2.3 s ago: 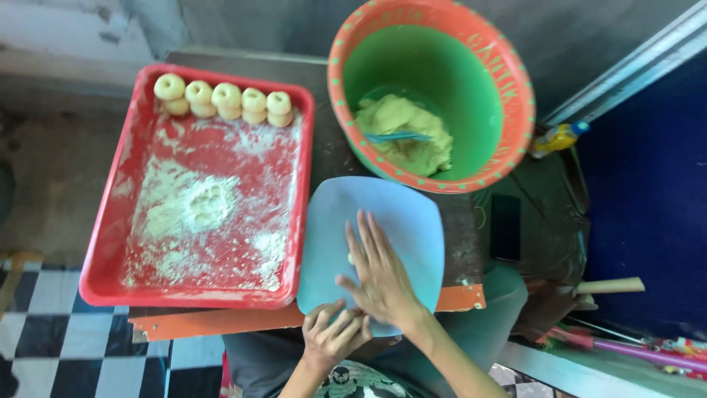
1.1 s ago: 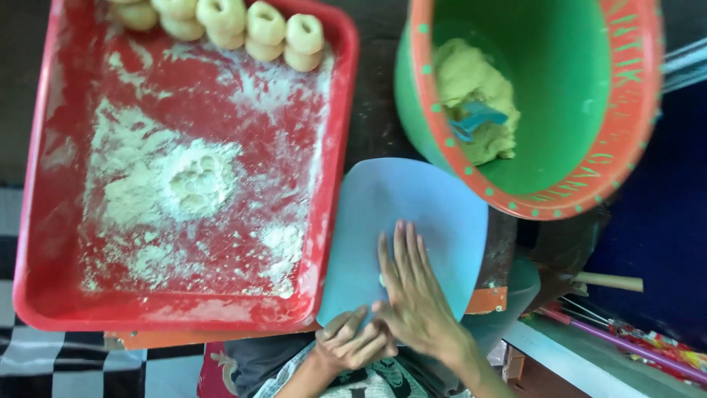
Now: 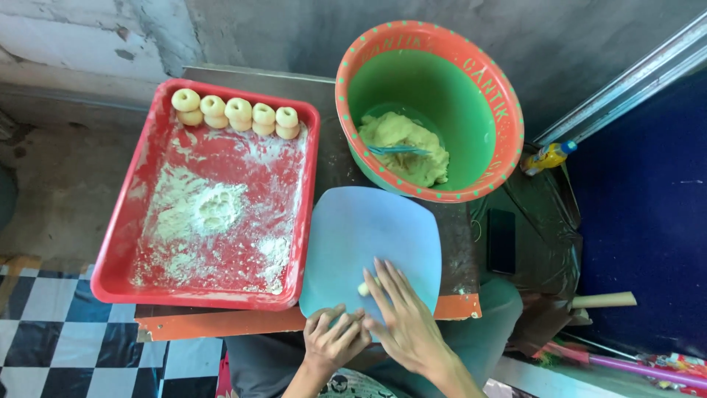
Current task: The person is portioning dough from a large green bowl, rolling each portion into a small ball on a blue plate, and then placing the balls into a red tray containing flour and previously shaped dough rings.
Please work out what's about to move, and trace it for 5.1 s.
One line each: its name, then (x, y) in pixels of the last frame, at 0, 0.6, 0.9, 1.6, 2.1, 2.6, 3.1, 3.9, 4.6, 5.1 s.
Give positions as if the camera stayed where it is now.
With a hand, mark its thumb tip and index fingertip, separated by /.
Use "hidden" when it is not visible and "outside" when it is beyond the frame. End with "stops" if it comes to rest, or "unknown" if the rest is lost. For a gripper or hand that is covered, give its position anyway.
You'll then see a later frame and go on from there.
small piece of pale dough: (371, 287) (373, 286) (364, 272) (374, 284) (381, 293) (372, 288) (373, 284) (376, 277) (377, 289) (359, 242)
left hand: (360, 318)/(361, 317) (372, 327)/(363, 318) (364, 324)/(358, 324) (360, 313)/(360, 314) (360, 314)/(359, 316) (363, 321)/(360, 316) (356, 314)/(356, 306) (354, 308)/(353, 309) (361, 315)/(356, 311) (357, 311)/(351, 311)
right hand: (361, 319)/(366, 270) (362, 327)/(369, 278) (346, 296)/(359, 251) (317, 248)/(332, 198) (371, 343)/(369, 293) (357, 329)/(359, 282) (318, 234)/(332, 186) (353, 304)/(359, 256) (360, 333)/(365, 284) (331, 252)/(341, 210)

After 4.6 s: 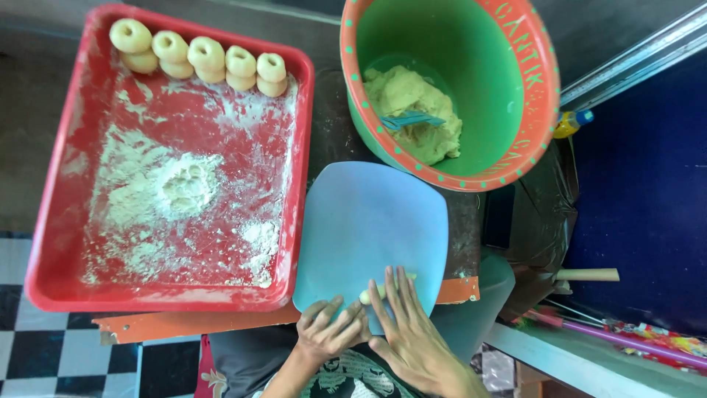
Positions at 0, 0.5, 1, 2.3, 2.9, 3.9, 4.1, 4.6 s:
small piece of pale dough: (386, 289) (366, 236) (382, 209) (367, 255) (363, 194) (384, 285) (383, 275) (362, 230)
left hand: (366, 313)/(360, 309) (362, 309)/(355, 308) (358, 306)/(357, 307) (356, 309)/(348, 312) (352, 302)/(348, 303) stops
right hand: (368, 339)/(371, 281) (334, 249)/(343, 196) (314, 206)/(331, 145) (337, 278)/(351, 225) (305, 184)/(315, 131) (372, 336)/(361, 287) (366, 328)/(360, 273) (326, 240)/(332, 191)

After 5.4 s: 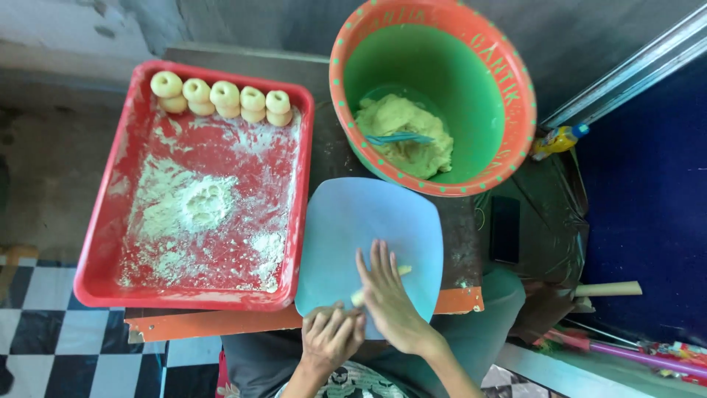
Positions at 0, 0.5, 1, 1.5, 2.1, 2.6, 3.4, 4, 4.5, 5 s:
small piece of pale dough: (381, 284) (396, 288) (387, 278) (400, 311) (398, 323) (400, 317) (408, 318) (399, 321) (382, 317) (404, 336)
left hand: (356, 312)/(357, 310) (382, 306)/(389, 282) (394, 297)/(380, 274) (391, 318)/(401, 298) (384, 339)/(391, 328) (399, 337)/(393, 329) (411, 354)/(398, 320) (393, 337)/(381, 310) (387, 328)/(382, 301) (408, 344)/(405, 315)
right hand: (362, 290)/(361, 250) (409, 292)/(410, 280) (395, 310)/(392, 287) (404, 325)/(403, 298) (410, 347)/(408, 315) (401, 329)/(415, 328) (410, 337)/(417, 335) (408, 342)/(421, 341) (410, 354)/(410, 340) (406, 354)/(418, 357)

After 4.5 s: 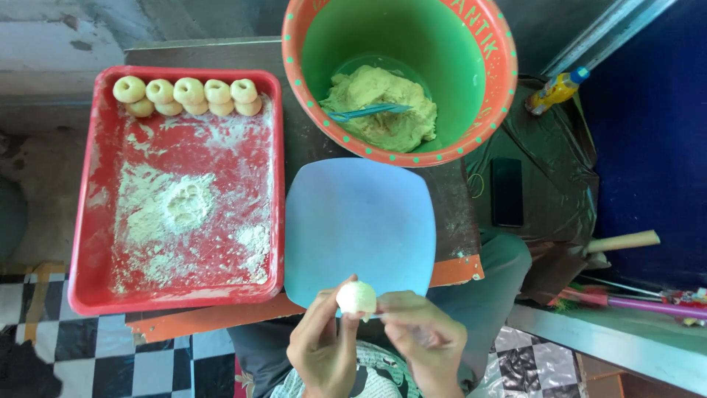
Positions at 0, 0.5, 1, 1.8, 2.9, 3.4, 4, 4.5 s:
small piece of pale dough: (356, 298) (378, 315) (384, 320) (376, 342) (377, 323) (372, 318) (377, 331) (372, 333)
left hand: (362, 309)/(355, 283) (384, 323)/(376, 294) (360, 339)/(373, 297) (372, 347)/(373, 324) (362, 324)/(370, 302) (369, 329)/(368, 295) (387, 369)/(365, 319) (363, 335)/(361, 315)
right hand: (386, 332)/(385, 319) (382, 334)/(392, 335) (373, 349)/(388, 301) (373, 370)/(388, 326) (371, 349)/(388, 306) (376, 338)/(393, 324) (371, 352)/(384, 313) (370, 357)/(390, 334)

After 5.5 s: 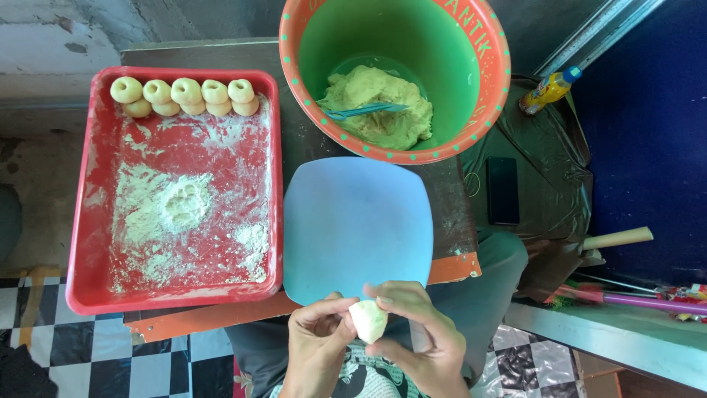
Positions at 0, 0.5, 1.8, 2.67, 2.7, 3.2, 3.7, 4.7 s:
small piece of pale dough: (368, 320) (372, 299) hidden hidden hidden (357, 281) (343, 257) (335, 233)
left hand: (358, 325)/(358, 305) (363, 314)/(364, 303) (351, 307)/(345, 302) (342, 290)/(345, 284) (342, 290)/(345, 285) (344, 291)/(348, 284) (361, 313)/(356, 293) (348, 289)/(349, 282)
right hand: (363, 356)/(377, 301) (366, 323)/(380, 292) (303, 257)/(315, 211) (300, 224)/(315, 169) (304, 230)/(318, 177) (361, 335)/(360, 279) (332, 290)/(346, 238) (315, 245)/(322, 190)

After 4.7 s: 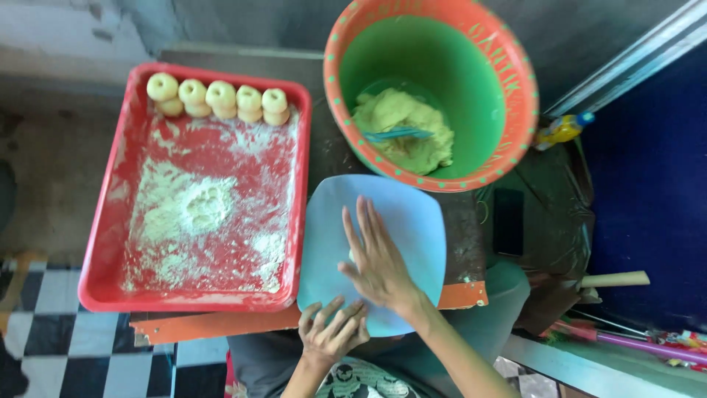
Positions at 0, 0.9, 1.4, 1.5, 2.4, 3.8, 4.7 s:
small piece of pale dough: (356, 255) (361, 277) (366, 281) (367, 282) (376, 290) hidden (365, 290)
left hand: (360, 312)/(362, 304) (368, 326)/(364, 315) (359, 316)/(357, 307) stops
right hand: (336, 266)/(346, 211) (353, 313)/(362, 259) (314, 218)/(330, 167) (306, 197)/(318, 146) (372, 348)/(371, 291) (302, 209)/(318, 157) (356, 337)/(360, 282)

